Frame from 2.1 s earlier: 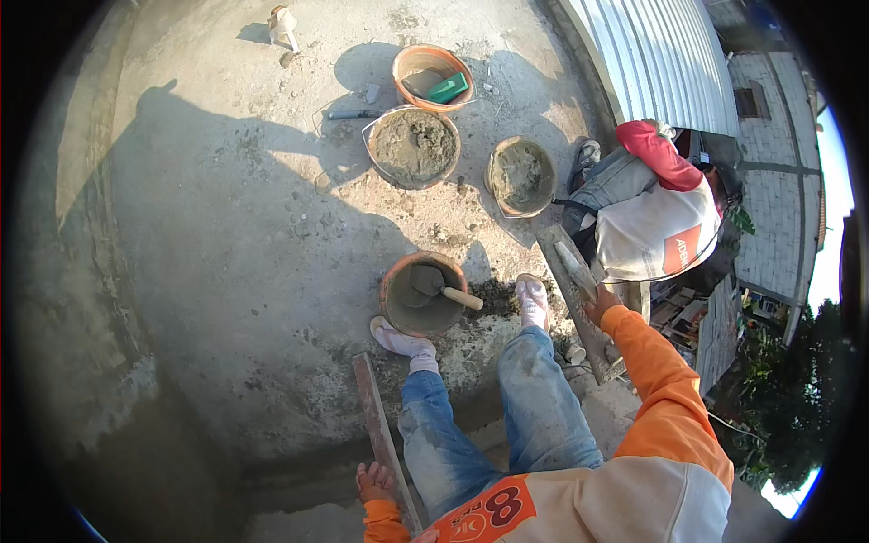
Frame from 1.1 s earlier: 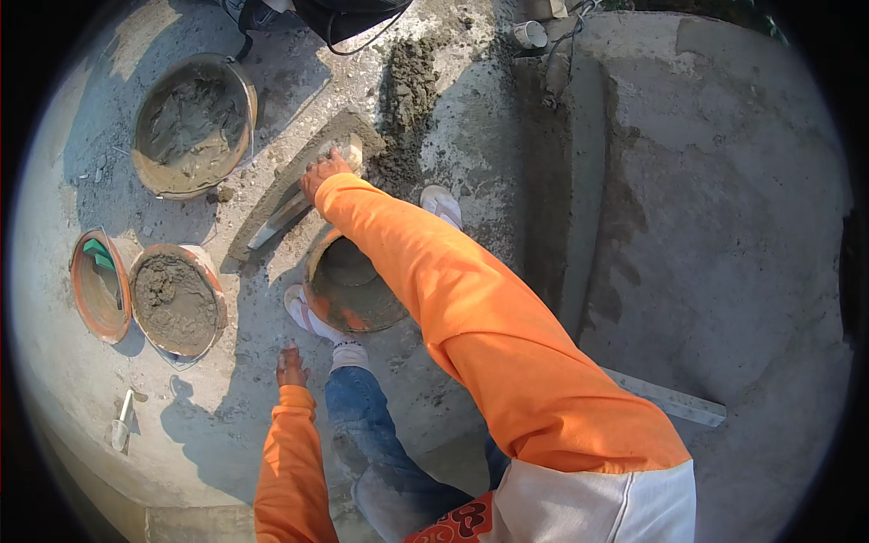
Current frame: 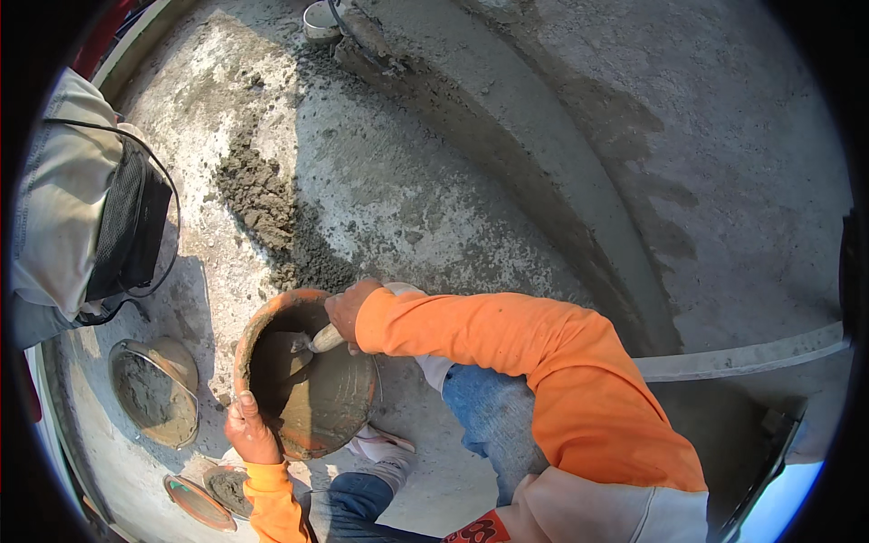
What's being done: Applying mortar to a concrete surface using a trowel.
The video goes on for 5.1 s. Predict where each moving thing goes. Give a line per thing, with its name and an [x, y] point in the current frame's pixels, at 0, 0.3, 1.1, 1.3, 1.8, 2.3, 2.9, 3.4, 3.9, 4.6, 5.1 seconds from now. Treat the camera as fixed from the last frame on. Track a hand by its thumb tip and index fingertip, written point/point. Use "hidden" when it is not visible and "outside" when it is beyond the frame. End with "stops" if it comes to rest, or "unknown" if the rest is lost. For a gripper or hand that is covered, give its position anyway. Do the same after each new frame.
steel trowel with wooden handle: [301, 350] [312, 323] [416, 272] [492, 219] [527, 202] [513, 203] [518, 215] [516, 208] [506, 219] [511, 203] [495, 211]
orange-rimmed mortar bucket: [307, 373] [322, 331] [340, 348] [338, 357] [328, 357] stops
left hand: [242, 393]/[256, 412] [223, 338]/[244, 339] [241, 327]/[256, 317] [244, 335]/[260, 323] [230, 344]/[250, 327] [228, 346]/[250, 332] stops
right hand: [346, 344]/[348, 318] [357, 320]/[358, 301] [436, 325]/[447, 305] [497, 261]/[513, 250] [528, 243]/[543, 237] [512, 245]/[528, 238] [512, 259]/[527, 252] [508, 256]/[522, 248] [501, 259]/[515, 248] [507, 250]/[523, 241] [501, 253]/[513, 243]

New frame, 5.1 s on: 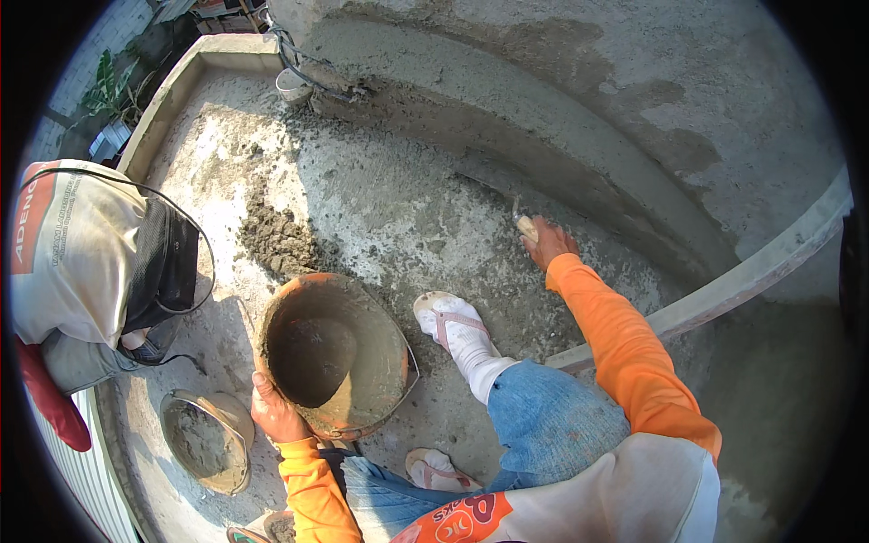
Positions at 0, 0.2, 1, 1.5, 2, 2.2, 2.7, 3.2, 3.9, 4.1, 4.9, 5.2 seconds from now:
steel trowel with wooden handle: [502, 194] [496, 188] [522, 183] [533, 193] [502, 176] [502, 203] [440, 194] [417, 213] [382, 332] [386, 346] [475, 231] [512, 204]
orange-rimmed mortar bucket: [333, 356] [333, 353] [335, 355] [336, 350] [332, 355] [333, 353] [331, 354] [324, 357] [338, 348] [338, 349] [333, 334] [329, 335]
left hand: [254, 373]/[277, 361] [254, 372]/[276, 361] [255, 375]/[279, 367] [258, 368]/[281, 358] [256, 373]/[277, 362] [256, 370]/[278, 363] [259, 369]/[279, 361] [252, 375]/[276, 375] [324, 321]/[320, 355] [321, 320]/[320, 355] [256, 331]/[278, 332] [254, 331]/[275, 331]
right hand: [529, 240]/[538, 225] [522, 236]/[534, 223] [536, 234]/[548, 221] [546, 243]/[559, 229] [523, 224]/[534, 212] [513, 240]/[524, 223] [462, 247]/[475, 230] [473, 273]/[483, 252] [422, 323]/[403, 307] [428, 351]/[405, 334] [516, 232]/[518, 234] [550, 239]/[559, 238]

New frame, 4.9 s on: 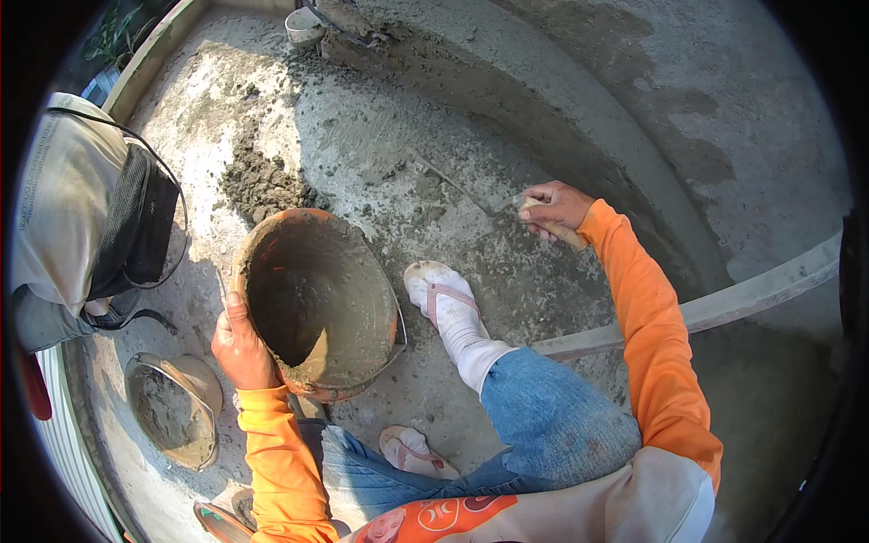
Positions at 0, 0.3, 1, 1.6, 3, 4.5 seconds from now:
steel trowel with wooden handle: [478, 204] [517, 181] [510, 147] [526, 171] [514, 135] [488, 125]
right hand: [523, 211]/[522, 213] [552, 224]/[560, 224] [523, 196]/[531, 178] [548, 219]/[554, 199] [528, 191]/[538, 170] [505, 167]/[513, 151]

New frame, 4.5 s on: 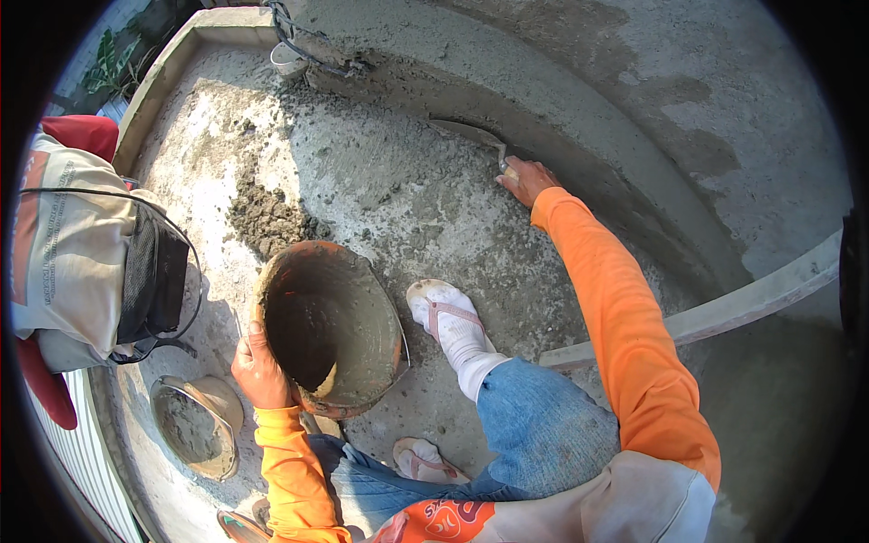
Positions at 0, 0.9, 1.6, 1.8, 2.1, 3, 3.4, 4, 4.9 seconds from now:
steel trowel with wooden handle: [482, 138] [509, 159] [468, 125] [462, 137] [491, 137] [470, 143] [493, 151] [457, 184] [329, 314]
orange-rimmed mortar bucket: [327, 327] [329, 332] [323, 327] [323, 328] [321, 328] [323, 330] [319, 331] [322, 330] [303, 336]
left hand: [251, 321]/[271, 329] [249, 327]/[270, 333] [242, 325]/[264, 330] [240, 326]/[264, 328] [241, 329]/[264, 332] [241, 330]/[264, 343] [238, 335]/[261, 341] [243, 332]/[265, 337] [249, 333]/[267, 362]
right hand: [503, 180]/[511, 162] [523, 201]/[534, 188] [479, 170]/[489, 152] [479, 178]/[488, 162] [507, 184]/[516, 168] [492, 181]/[501, 164] [511, 191]/[522, 172] [477, 228]/[486, 207] [375, 327]/[374, 310]

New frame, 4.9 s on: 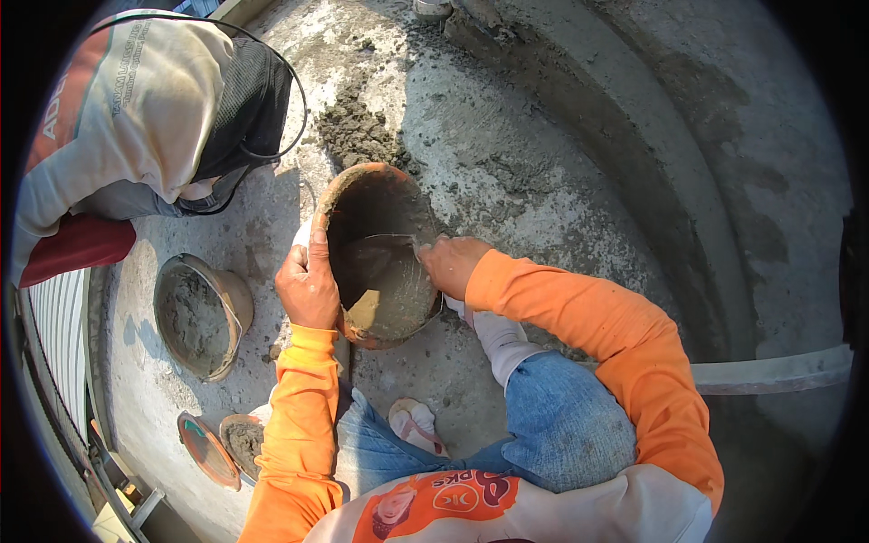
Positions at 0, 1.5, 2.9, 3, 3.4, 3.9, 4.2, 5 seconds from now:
steel trowel with wooden handle: [396, 244] [427, 216] [418, 191] [406, 240] [525, 170] [505, 81] [538, 82] [501, 72]
orange-rimmed mortar bucket: [373, 254] [340, 252] [339, 259] [335, 261] [337, 257] [336, 254] [336, 250] [348, 252]
left hand: [317, 229]/[319, 268] [252, 252]/[278, 263] [256, 261]/[277, 275] [248, 261]/[274, 272] [251, 261]/[274, 271] [248, 256]/[273, 273] [245, 245]/[269, 255] [258, 246]/[281, 250]
right hand: [439, 274]/[442, 257] [503, 190]/[500, 172] [477, 216]/[484, 189] [479, 238]/[476, 211] [559, 189]/[568, 195] [512, 113]/[527, 116] [538, 113]/[543, 121] [503, 107]/[514, 114]

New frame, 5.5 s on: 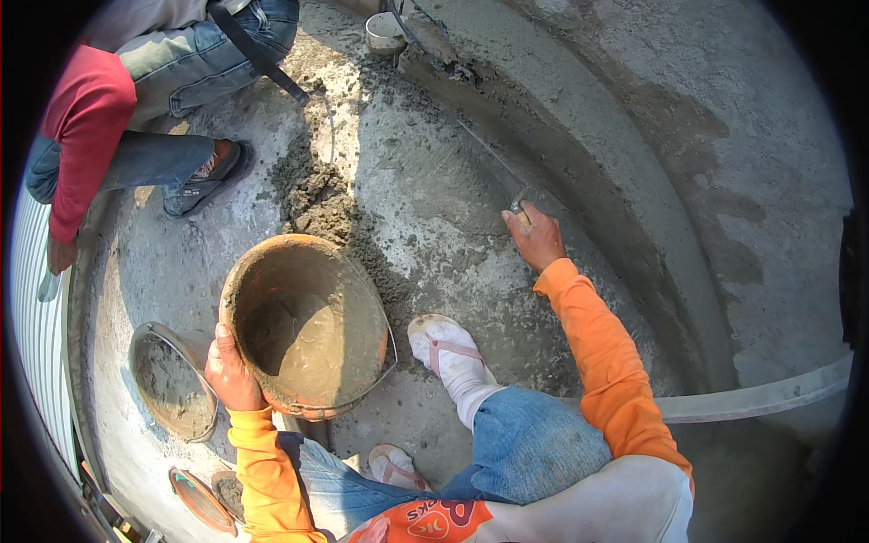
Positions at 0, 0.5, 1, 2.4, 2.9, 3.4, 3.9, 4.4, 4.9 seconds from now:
steel trowel with wooden handle: [502, 170] [447, 122] [439, 94] [377, 319] [348, 269] [468, 136] [458, 128] [447, 88] [354, 271]
orange-rimmed mortar bucket: [304, 326] [310, 320] [307, 322] [333, 336] [299, 320] [294, 322] [300, 320] [298, 322] [312, 322]
left hand: [221, 324]/[245, 320] [229, 322]/[251, 332] [226, 328]/[249, 333] [319, 308]/[307, 344] [208, 315]/[232, 315] [205, 318]/[232, 319] [212, 320]/[238, 326] [211, 322]/[237, 322] [245, 301]/[257, 336]
right hand: [512, 208]/[526, 199] [448, 156]/[462, 152] [436, 144]/[450, 138] [408, 330]/[399, 313] [412, 293]/[415, 267] [488, 166]/[498, 178] [465, 182]/[480, 169] [454, 126]/[469, 123] [425, 287]/[427, 260]

